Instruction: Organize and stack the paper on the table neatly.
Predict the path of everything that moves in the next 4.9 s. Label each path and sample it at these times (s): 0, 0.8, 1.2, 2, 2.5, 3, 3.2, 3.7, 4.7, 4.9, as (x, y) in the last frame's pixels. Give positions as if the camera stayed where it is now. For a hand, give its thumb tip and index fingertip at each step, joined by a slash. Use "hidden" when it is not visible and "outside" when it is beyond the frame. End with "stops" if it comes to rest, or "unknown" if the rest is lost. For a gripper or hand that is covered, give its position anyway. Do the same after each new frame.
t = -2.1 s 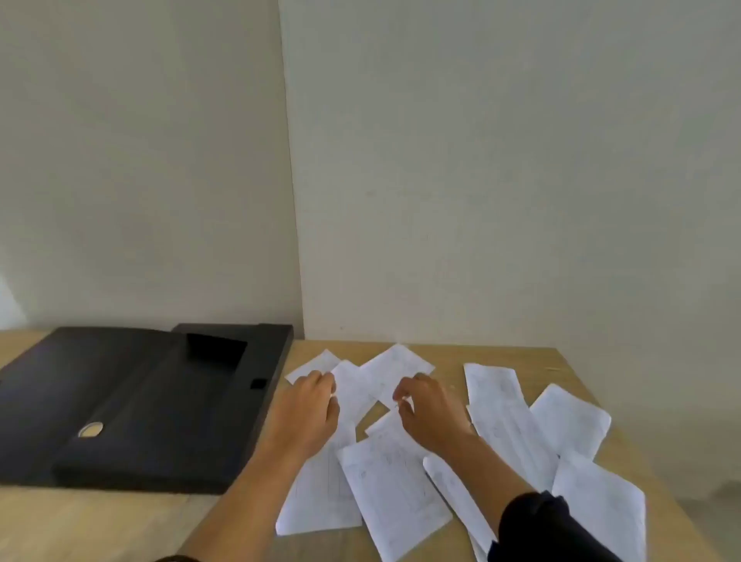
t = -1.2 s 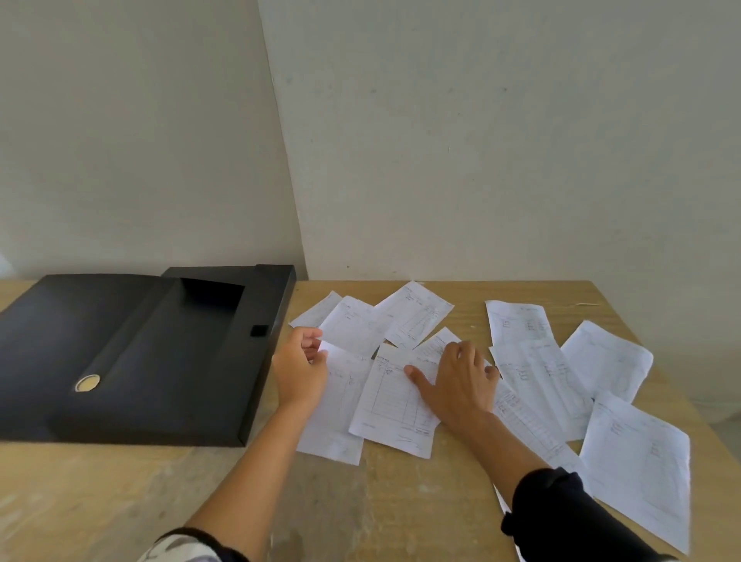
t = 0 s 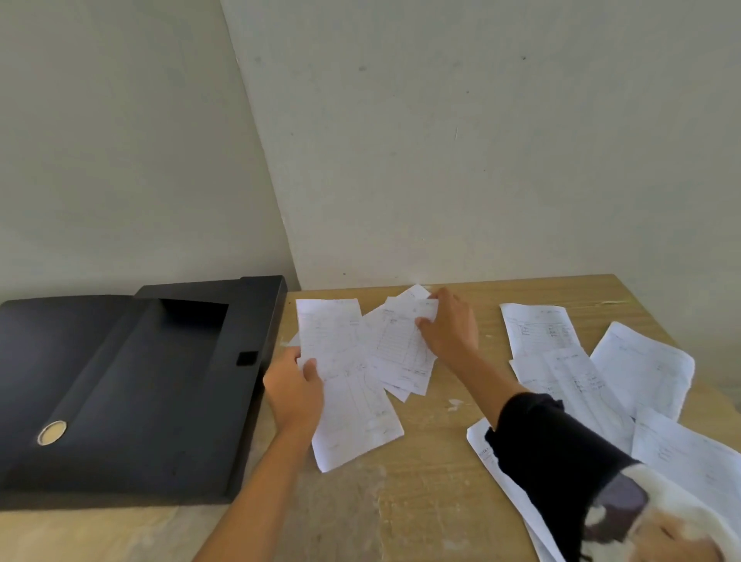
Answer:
stack of white paper slips: (361, 365) (377, 367) (377, 358) (385, 328) (394, 321) (410, 340) (445, 357) (489, 452) (532, 476) (533, 476)
left hand: (312, 355)/(310, 351) (336, 360)/(319, 344) (335, 346)/(303, 303) (371, 291)/(352, 283) (363, 293)/(356, 302) (383, 342)/(387, 325) (407, 353)/(409, 343) (441, 446)/(436, 430) (518, 466)/(461, 423) (505, 464)/(455, 428)
right hand: (422, 316)/(431, 298) (427, 340)/(446, 315) (442, 315)/(450, 302) (418, 245)/(407, 270) (420, 324)/(418, 289) (443, 344)/(433, 316) (485, 375)/(478, 345) (545, 508)/(528, 434) (571, 507)/(560, 449) (621, 472)/(609, 432)

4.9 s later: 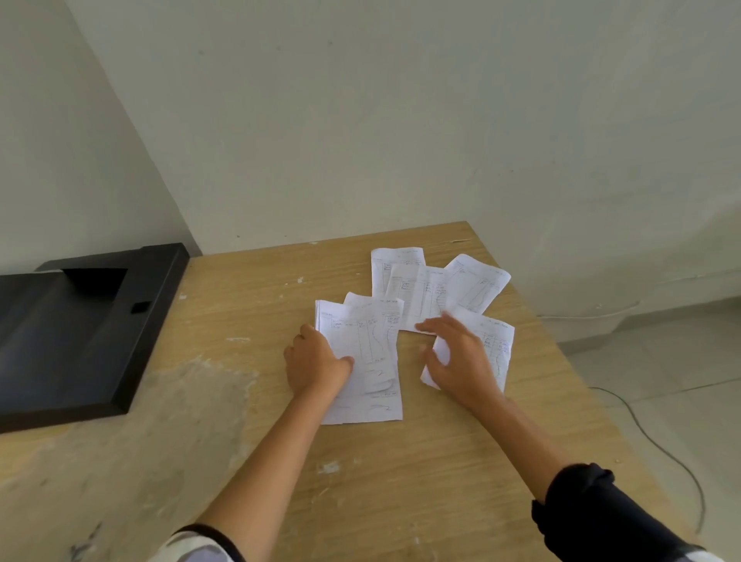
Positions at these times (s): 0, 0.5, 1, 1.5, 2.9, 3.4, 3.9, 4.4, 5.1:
stack of white paper slips: (361, 357) (351, 348) (337, 313) (372, 303) (329, 265) (335, 270) (327, 274) stops
left hand: (350, 357)/(313, 337) (332, 351)/(323, 339) (306, 307)/(311, 310) (362, 297)/(334, 281) (316, 272)/(298, 244) (316, 275)/(305, 250) (313, 278)/(302, 256) (315, 276)/(309, 255) (311, 272)/(311, 251)
right hand: (424, 346)/(419, 321) (420, 344)/(463, 302) (394, 302)/(434, 283) (397, 281)/(417, 265) (362, 263)/(362, 230) (375, 270)/(364, 248) (353, 283)/(351, 258) (359, 273)/(355, 223) (353, 255)/(333, 225)

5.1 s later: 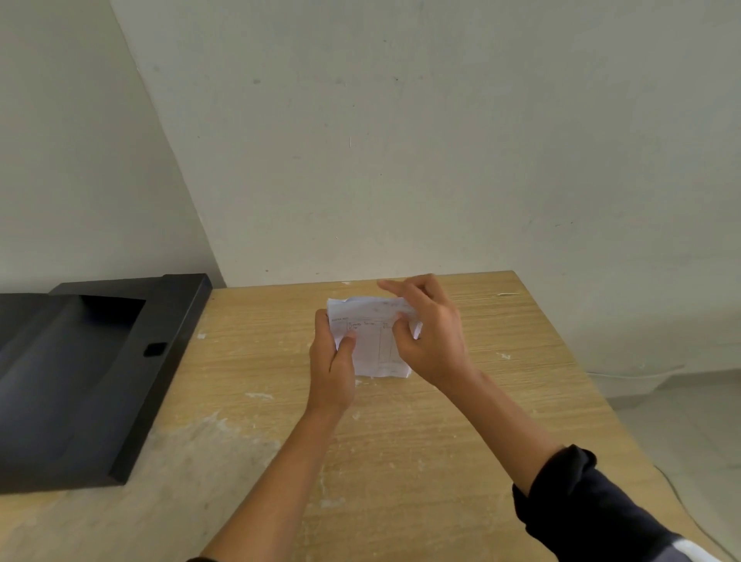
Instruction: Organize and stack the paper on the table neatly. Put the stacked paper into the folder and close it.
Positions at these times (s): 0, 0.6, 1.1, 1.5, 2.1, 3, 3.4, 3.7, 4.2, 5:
stack of white paper slips: (373, 336) (371, 334) (374, 334) (375, 329) (256, 343) (63, 368) (92, 368) (88, 369) (59, 379) (59, 379)
black box folder: (75, 382) (75, 382) (75, 382) (75, 382) (75, 382) (75, 382) (75, 382) (75, 382) (75, 382) (65, 371)
left hand: (353, 330)/(356, 308) (353, 326)/(355, 307) (347, 323)/(353, 314) (347, 334)/(351, 330) (227, 351)/(231, 333) (57, 372)/(53, 358) (107, 364)/(100, 356) (86, 365)/(101, 368) outside outside
right hand: (404, 316)/(384, 280) (396, 314)/(364, 283) (394, 321)/(399, 282) (398, 334)/(395, 326) (289, 335)/(287, 321) (135, 363)/(145, 343) (136, 362)/(147, 342) (131, 359)/(144, 341) (15, 449)/(28, 427) (14, 460)/(27, 433)

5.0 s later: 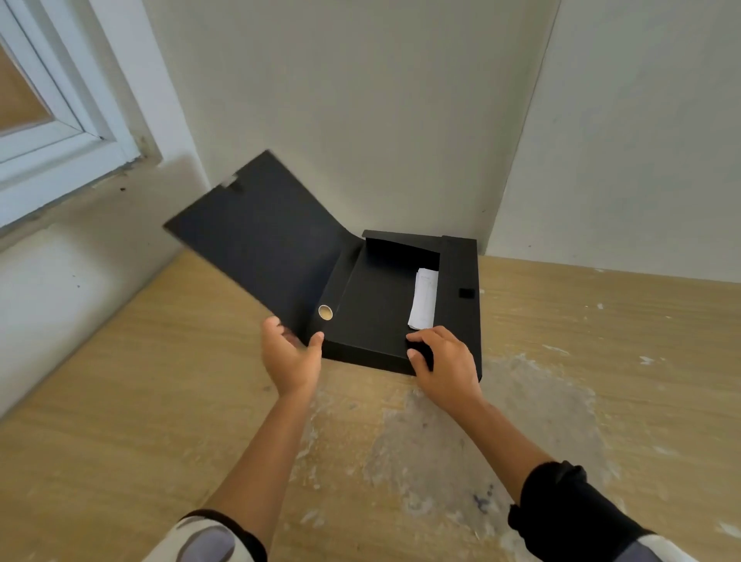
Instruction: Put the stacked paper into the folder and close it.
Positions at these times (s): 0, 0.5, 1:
black box folder: (376, 297) (406, 295) (407, 301)
left hand: (319, 334)/(289, 322) (328, 337)/(340, 319) (343, 335)/(354, 325)
right hand: (411, 348)/(410, 332) (480, 278)/(476, 266) (464, 301)/(466, 286)

